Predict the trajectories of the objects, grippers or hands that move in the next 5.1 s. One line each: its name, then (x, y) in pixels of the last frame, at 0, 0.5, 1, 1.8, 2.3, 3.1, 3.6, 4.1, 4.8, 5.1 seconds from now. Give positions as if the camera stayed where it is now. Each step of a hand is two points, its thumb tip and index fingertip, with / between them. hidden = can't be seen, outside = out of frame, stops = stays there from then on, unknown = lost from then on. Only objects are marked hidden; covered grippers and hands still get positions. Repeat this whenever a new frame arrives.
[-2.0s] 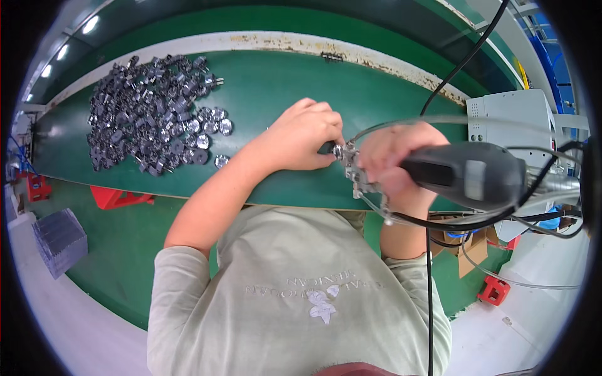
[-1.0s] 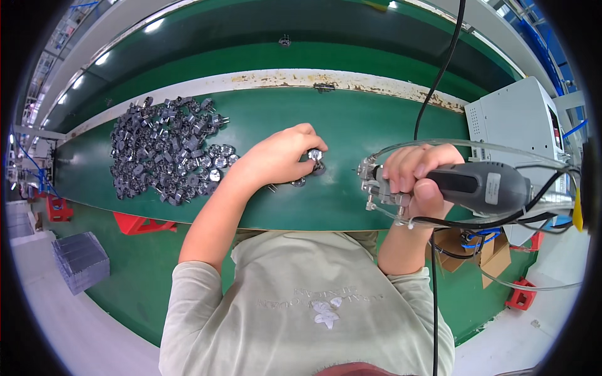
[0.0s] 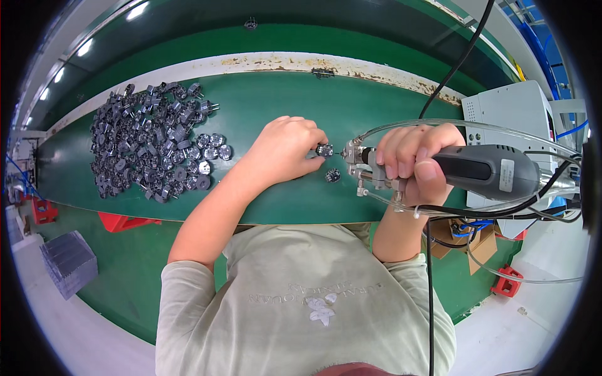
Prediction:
gray electric screwdriver: (456, 165) (445, 157) (439, 160) (433, 148) (442, 163) (412, 166) (467, 168) (463, 200) (442, 183) (438, 181)
small round black plug: (324, 150) (323, 150) (321, 150) (321, 161) (314, 156) (314, 160) (278, 29) (257, 36) stops
left hand: (319, 161)/(320, 145) (321, 161)/(321, 147) (321, 160)/(323, 147) (323, 162)/(321, 149) (321, 160)/(324, 146) (320, 158)/(322, 147) (296, 75)/(292, 50) (323, 179)/(336, 162) (324, 175)/(328, 158) (324, 175)/(327, 158)
right hand: (407, 164)/(426, 152) (398, 154)/(416, 143) (386, 159)/(410, 146) (360, 153)/(387, 139) (393, 164)/(409, 153) (350, 177)/(372, 162) (442, 175)/(441, 154) (432, 214)/(433, 189) (408, 194)/(415, 171) (403, 195)/(412, 170)

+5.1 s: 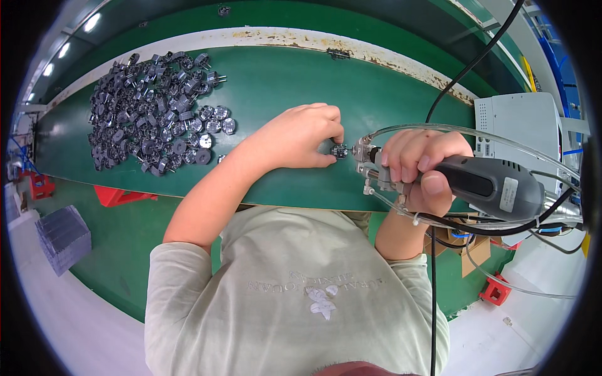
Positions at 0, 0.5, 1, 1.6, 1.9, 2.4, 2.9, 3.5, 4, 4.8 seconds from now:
gray electric screwdriver: (456, 175) (468, 194) (472, 201) (473, 203) (478, 204) (479, 206) (479, 204) (460, 177) (452, 173) (465, 192)
left hand: (331, 159)/(335, 142) (338, 152)/(337, 146) (339, 153)/(340, 146) (339, 155)/(337, 150) (340, 151)/(342, 147) (340, 150)/(344, 148) (340, 152)/(343, 147) (328, 157)/(335, 141) stops
right hand: (420, 184)/(429, 160) (462, 222)/(458, 182) (473, 230)/(461, 190) (459, 241)/(465, 195) (477, 250)/(475, 197) (487, 250)/(479, 201) (487, 249)/(478, 200) (442, 194)/(442, 163) (417, 179)/(425, 161) (434, 193)/(447, 174)

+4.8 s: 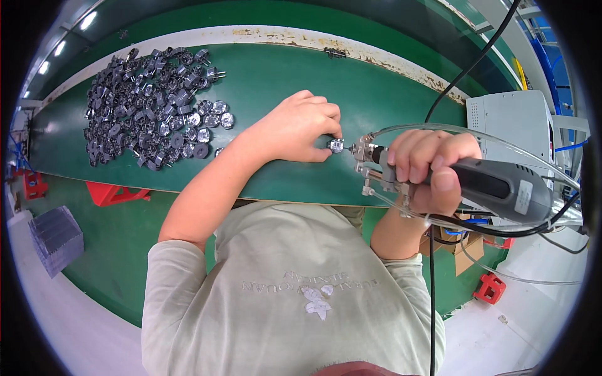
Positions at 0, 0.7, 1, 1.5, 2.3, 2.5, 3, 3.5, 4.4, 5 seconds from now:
gray electric screwdriver: (462, 177) (445, 166) (443, 167) (440, 168) (451, 174) (454, 178) (453, 179) (453, 180) (443, 178) (448, 169)
right hand: (432, 177)/(443, 161) (410, 171)/(417, 154) (417, 172)/(416, 154) (393, 178)/(413, 159) (432, 190)/(436, 163) (433, 200)/(440, 167) (443, 195)/(444, 165) (445, 205)/(446, 167) (431, 198)/(436, 163) (449, 193)/(442, 159)

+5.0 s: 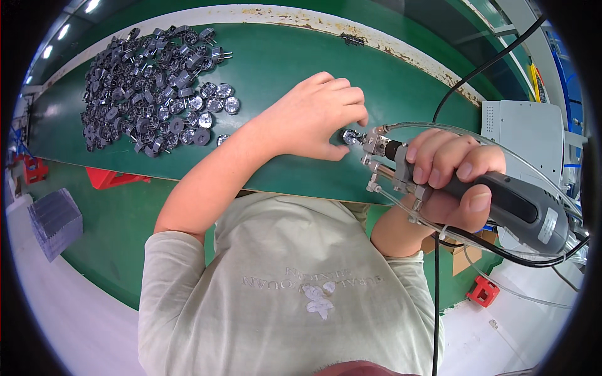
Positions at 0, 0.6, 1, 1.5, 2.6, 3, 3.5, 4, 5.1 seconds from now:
gray electric screwdriver: (473, 184) (467, 184) (465, 182) (451, 193) (492, 186) (482, 181) (474, 177) (455, 166) (467, 186)
small round black plug: (350, 137) (350, 135) (350, 135) (351, 138) outside stops
small round black plug: hidden hidden hidden hidden (357, 150) (357, 145) (349, 140) (346, 148) (341, 147)
left hand: (343, 141)/(349, 126) (338, 141)/(345, 129) (336, 142)/(345, 129) (335, 143)/(340, 132) (323, 146)/(333, 126) (331, 146)/(338, 129) (332, 147)/(336, 131) (331, 147)/(333, 132) (329, 142)/(336, 130)
right hand: (473, 212)/(467, 172) (459, 202)/(453, 170) (453, 196)/(447, 169) (361, 179)/(391, 165) (442, 174)/(466, 164) (438, 165)/(456, 158) (437, 171)/(453, 157) (380, 146)/(408, 148) (432, 186)/(445, 164)

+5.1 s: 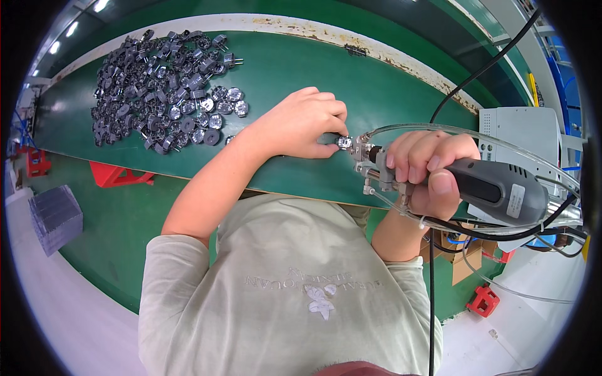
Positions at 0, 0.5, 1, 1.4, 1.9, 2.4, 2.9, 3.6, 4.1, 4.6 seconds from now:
gray electric screwdriver: (459, 179) (447, 187) (502, 204) (485, 185) (479, 183) (470, 170) (457, 168) (463, 176) (457, 174) (455, 172)
small round black plug: (344, 143) (339, 146) (354, 118) outside stops
small round black plug: hidden hidden (298, 127) (298, 127) (337, 131) (342, 140) stops
left hand: (332, 147)/(339, 135) (332, 149)/(338, 138) (334, 110)/(335, 98) (307, 107)/(311, 79) (330, 143)/(348, 123) (332, 148)/(341, 133) stops
right hand: (426, 178)/(439, 160) (373, 178)/(402, 164) (494, 215)/(487, 185) (456, 182)/(463, 164) (436, 177)/(454, 162) (436, 161)/(448, 152) (400, 146)/(418, 144) (432, 174)/(444, 159) (425, 175)/(437, 157) (418, 179)/(433, 158)

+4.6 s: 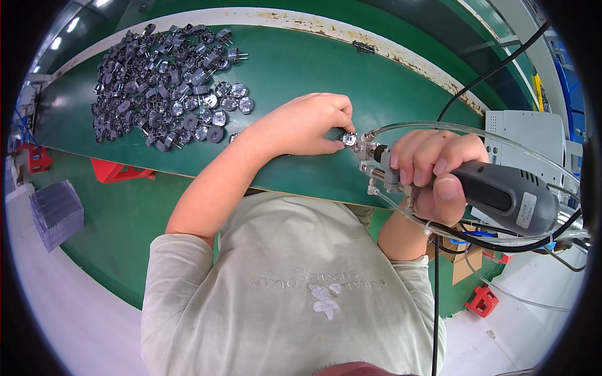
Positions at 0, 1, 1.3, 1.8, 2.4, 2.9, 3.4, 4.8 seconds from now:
gray electric screwdriver: (467, 181) (506, 204) (490, 185) (490, 197) (487, 192) (478, 186) (471, 183) (468, 192)
small round black plug: (348, 139) (348, 43) outside outside hidden hidden hidden hidden
small round black plug: (291, 149) (291, 149) (291, 149) (345, 143) (350, 146) stops
left hand: (339, 146)/(348, 133) (337, 64)/(340, 51) (325, 66)/(323, 35) (338, 150)/(353, 133) (338, 155)/(367, 130) stops
right hand: (430, 188)/(444, 165) (494, 209)/(493, 180) (456, 181)/(469, 164) (459, 207)/(467, 177) (470, 206)/(474, 177) (460, 191)/(457, 167) (443, 180)/(443, 167) (433, 195)/(444, 174)

